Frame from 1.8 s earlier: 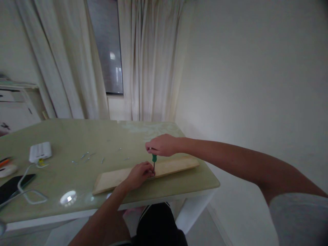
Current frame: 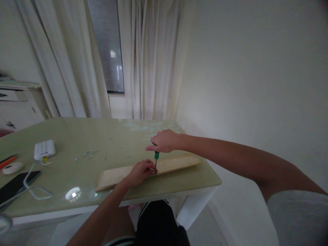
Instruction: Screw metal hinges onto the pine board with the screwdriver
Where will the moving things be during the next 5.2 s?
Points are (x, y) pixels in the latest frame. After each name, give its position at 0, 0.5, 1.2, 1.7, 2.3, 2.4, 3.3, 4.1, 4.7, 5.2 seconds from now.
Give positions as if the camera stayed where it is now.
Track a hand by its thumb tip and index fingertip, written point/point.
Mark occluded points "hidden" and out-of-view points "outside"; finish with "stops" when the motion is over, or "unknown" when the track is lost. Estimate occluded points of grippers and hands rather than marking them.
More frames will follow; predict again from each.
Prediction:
right hand: (149, 147)/(155, 147) (150, 150)/(154, 149) (150, 151)/(155, 148) (154, 152)/(153, 149) (154, 151)/(156, 147) (153, 148)/(159, 146) (152, 150)/(153, 148) (153, 150)/(153, 148) stops

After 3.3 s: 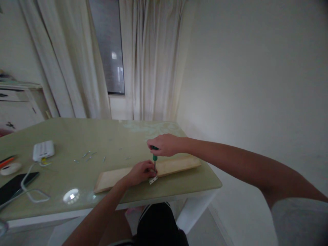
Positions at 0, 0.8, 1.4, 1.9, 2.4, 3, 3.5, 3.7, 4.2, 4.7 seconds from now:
green-handled screwdriver: (155, 159) (156, 159) (158, 158) (161, 160) (155, 158) (155, 159) (155, 160) (152, 159) (149, 156) (156, 158)
right hand: (152, 152)/(153, 150) (153, 152)/(153, 150) (153, 152)/(155, 146) (154, 152)/(151, 147) (155, 155)/(147, 151) (148, 152)/(151, 147) (150, 155)/(149, 151) (148, 161)/(150, 155) (149, 162)/(153, 156) (148, 149)/(155, 150)

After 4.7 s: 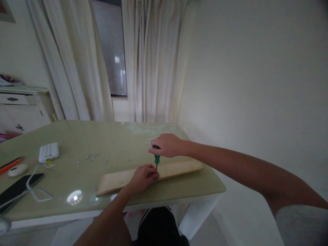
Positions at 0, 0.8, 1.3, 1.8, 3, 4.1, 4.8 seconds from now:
right hand: (149, 152)/(157, 153) (151, 152)/(154, 150) (152, 154)/(151, 151) (151, 153)/(157, 150) (150, 153)/(154, 151) (156, 155)/(152, 152) (151, 152)/(156, 149)

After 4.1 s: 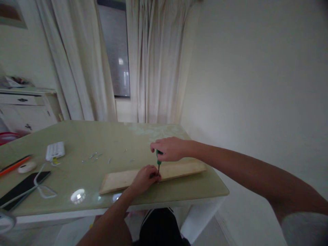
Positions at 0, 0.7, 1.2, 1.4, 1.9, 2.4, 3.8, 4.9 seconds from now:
green-handled screwdriver: (159, 162) (160, 161) (160, 160) (160, 161) (164, 146) (176, 160) (180, 162) (182, 162)
left hand: (159, 176)/(158, 180) (160, 175)/(159, 180) (160, 176)/(160, 179) (159, 176)/(158, 179) (159, 175)/(157, 178) (159, 175)/(158, 178) (158, 176)/(153, 180) (113, 159)/(112, 160)
right hand: (158, 155)/(155, 152) (153, 152)/(158, 150) (156, 153)/(157, 150) (154, 152)/(156, 148) (167, 139)/(167, 138) (186, 162)/(183, 161) (190, 164)/(187, 163) (191, 164)/(188, 163)

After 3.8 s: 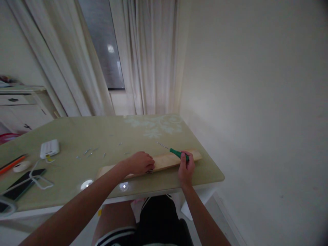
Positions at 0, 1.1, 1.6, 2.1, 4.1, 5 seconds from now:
green-handled screwdriver: (174, 152) (176, 152) (175, 153) (175, 153) (178, 151) (161, 151)
small silver hinge: (150, 171) (148, 170) (148, 170) hidden (93, 165) (93, 165)
left hand: (153, 167)/(148, 170) (107, 153)/(107, 154) (146, 175)/(153, 171) (94, 162)/(97, 161) unknown
right hand: (184, 154)/(182, 153) (185, 154)/(183, 153) (184, 154)/(182, 153) (184, 154)/(182, 154) (184, 153)/(186, 153) (155, 163)/(155, 159)

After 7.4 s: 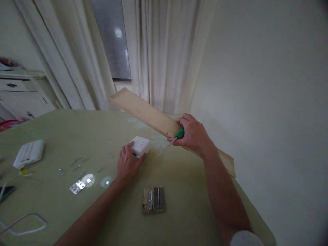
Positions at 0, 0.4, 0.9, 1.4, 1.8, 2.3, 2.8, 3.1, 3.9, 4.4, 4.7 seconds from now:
green-handled screwdriver: (175, 139) (177, 138) (180, 139) (178, 141) (177, 142) (177, 142) (177, 143) (177, 142) (176, 144) (158, 152) (155, 155)
long pine board: (172, 128) (173, 127) (174, 126) (172, 127) (172, 128) (171, 129) (171, 129) (170, 129) (169, 130) (159, 144) (163, 150)
white wall socket: (139, 145) (139, 145) (164, 160) stops
white wall switch: (129, 158) (136, 157) (137, 152) (137, 150) (133, 150) (136, 154) (138, 155) (137, 150) (136, 151) (132, 151) (129, 153)
left hand: (143, 153)/(132, 144) (142, 154)/(132, 144) (163, 173)/(160, 156) (154, 163)/(150, 152) (131, 147)/(130, 146) (132, 150)/(127, 149) (142, 160)/(139, 147) (135, 151)/(135, 148) (135, 150)/(134, 149) (136, 155)/(119, 144) (135, 154)/(110, 143)
right hand: (168, 141)/(176, 128) (170, 138)/(178, 126) (171, 138)/(180, 125) (169, 141)/(178, 125) (168, 143)/(177, 126) (168, 143)/(176, 126) (168, 143)/(177, 127) (167, 143)/(176, 127) (167, 144)/(175, 129) (154, 154)/(161, 141) (152, 159)/(158, 145)

